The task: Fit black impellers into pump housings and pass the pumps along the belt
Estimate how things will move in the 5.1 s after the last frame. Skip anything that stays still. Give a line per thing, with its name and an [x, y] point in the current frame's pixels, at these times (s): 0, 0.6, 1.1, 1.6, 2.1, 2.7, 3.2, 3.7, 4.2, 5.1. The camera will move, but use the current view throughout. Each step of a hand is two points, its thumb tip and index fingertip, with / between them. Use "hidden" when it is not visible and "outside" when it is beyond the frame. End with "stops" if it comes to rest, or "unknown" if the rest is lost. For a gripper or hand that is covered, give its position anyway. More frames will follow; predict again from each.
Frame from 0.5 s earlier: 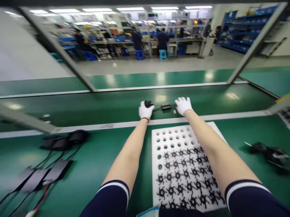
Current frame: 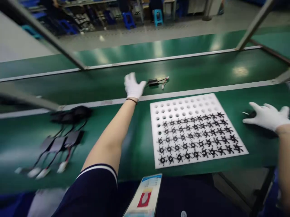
black pump with cable and driver box: [103, 84] outside stops
black pump with cable and driver box: [82, 113] [82, 113] [82, 113] [82, 113] [82, 113] [82, 113] [82, 113] [82, 113] [82, 113] [102, 115]
black housing cover with white shaft: [254, 116] [258, 122] [205, 135] [220, 145] [215, 149] [202, 159] [200, 176] [192, 144] [194, 128] [101, 113]
black impeller rotor: hidden [162, 124] [167, 126] [188, 142] [183, 145] [171, 140] [176, 145] [181, 138] hidden hidden
left hand: [145, 86]/[137, 79] [163, 126]/[164, 125] [161, 128]/[161, 128] [187, 150]/[184, 143] [186, 152]/[183, 139] [171, 143]/[172, 134] [175, 150]/[181, 141] [193, 180]/[181, 137] [114, 119]/[106, 114] [71, 114]/[93, 119]
right hand: [243, 117]/[251, 109] [245, 116]/[257, 101] [209, 111]/[200, 113] [221, 115]/[205, 110] [209, 121]/[196, 114] [184, 145]/[188, 126] [179, 154]/[186, 136] [196, 122]/[185, 126] [201, 113]/[193, 116] [107, 105]/[111, 97]

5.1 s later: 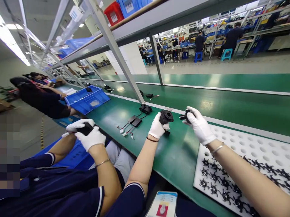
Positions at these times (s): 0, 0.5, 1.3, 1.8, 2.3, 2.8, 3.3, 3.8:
black pump with cable and driver box: [166, 116] [182, 108] [207, 103] [205, 106] stops
black housing cover with white shaft: [187, 116] [188, 105] [208, 101] hidden hidden hidden hidden hidden
black housing cover with white shaft: hidden hidden hidden hidden outside [271, 164] outside outside
black impeller rotor: hidden hidden hidden hidden [222, 154] [245, 166] [251, 184] [231, 165]
left hand: [161, 109]/[167, 117] [181, 105]/[183, 105] [214, 108]/[206, 102] [221, 124]/[222, 121] [221, 153]/[219, 155] [235, 165]/[232, 165] [248, 191]/[249, 183] [228, 161]/[233, 165]
right hand: [188, 113]/[187, 108] [184, 124]/[192, 105] [252, 118]/[251, 115] unknown

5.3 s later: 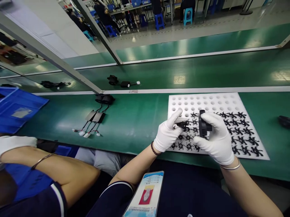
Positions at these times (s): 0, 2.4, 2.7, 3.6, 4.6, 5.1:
black pump with cable and driver box: [108, 99] hidden [141, 102] [165, 55] [145, 78] [145, 78]
black housing cover with white shaft: [203, 124] [160, 99] [159, 92] [166, 57] hidden hidden
black housing cover with white shaft: [285, 122] [285, 122] [285, 122] [285, 122] outside [276, 118]
black impeller rotor: [183, 125] hidden [153, 97] hidden hidden hidden
black impeller rotor: hidden hidden hidden hidden [190, 115] [195, 109]
right hand: [192, 139]/[203, 116] [162, 94]/[153, 92] [152, 93]/[156, 84] [195, 65]/[194, 65] outside [281, 118]/[272, 113]

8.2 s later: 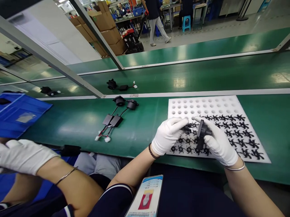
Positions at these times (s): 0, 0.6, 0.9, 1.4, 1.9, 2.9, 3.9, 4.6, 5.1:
black pump with cable and driver box: [132, 105] [132, 105] [132, 105] [132, 105] [132, 105] [132, 105] [134, 98] [159, 72] [161, 79]
black housing cover with white shaft: [202, 135] [205, 130] [205, 128] [208, 135] [203, 127] [212, 113] [142, 95] [161, 72] hidden
left hand: [182, 126]/[189, 121] [186, 131]/[192, 124] [188, 132]/[191, 123] [192, 137]/[193, 128] [184, 127]/[189, 121] [148, 109]/[142, 100] [146, 105]/[132, 82] [167, 67]/[163, 67] [166, 77]/[164, 70]
right hand: [202, 136]/[194, 119] [207, 126]/[197, 115] [205, 131]/[199, 115] [212, 128]/[204, 118] [207, 123]/[198, 112] [223, 107]/[208, 102] [146, 105]/[150, 83] [188, 76]/[189, 76] outside

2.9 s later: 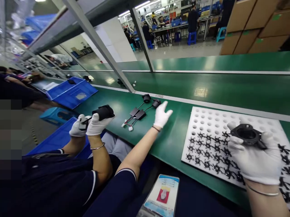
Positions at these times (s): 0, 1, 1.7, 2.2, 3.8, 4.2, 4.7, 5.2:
black pump with cable and driver box: [156, 104] [169, 101] [191, 81] [192, 87] [137, 87] stops
black housing cover with white shaft: [247, 134] [175, 99] [191, 80] hidden hidden hidden hidden hidden
black housing cover with white shaft: hidden hidden hidden outside [259, 159] [229, 140] [219, 134] [226, 136]
black impeller rotor: hidden hidden hidden hidden [222, 164] [213, 158] [210, 149] [213, 152]
left hand: [172, 113]/[168, 103] [178, 109]/[169, 87] [200, 78]/[195, 76] [196, 86]/[195, 79] [241, 183]/[235, 166] [222, 169]/[217, 164] [212, 146]/[218, 147] [216, 161]/[216, 153]
right hand: [264, 131]/[245, 122] [178, 109]/[184, 90] [219, 89]/[220, 89] outside [240, 139]/[247, 99] [65, 123]/[71, 123] [47, 126]/[69, 110] unknown

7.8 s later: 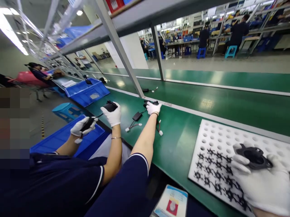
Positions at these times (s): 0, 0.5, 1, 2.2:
black pump with cable and driver box: [155, 104] [164, 111] [186, 127] hidden
black housing cover with white shaft: [253, 157] [212, 130] [193, 129] hidden
left hand: [149, 101]/[145, 101] [165, 114]/[159, 105] [188, 135]/[187, 118] unknown
right hand: [268, 157]/[254, 150] [220, 123]/[212, 120] [192, 134]/[192, 120] [237, 115]/[235, 111]

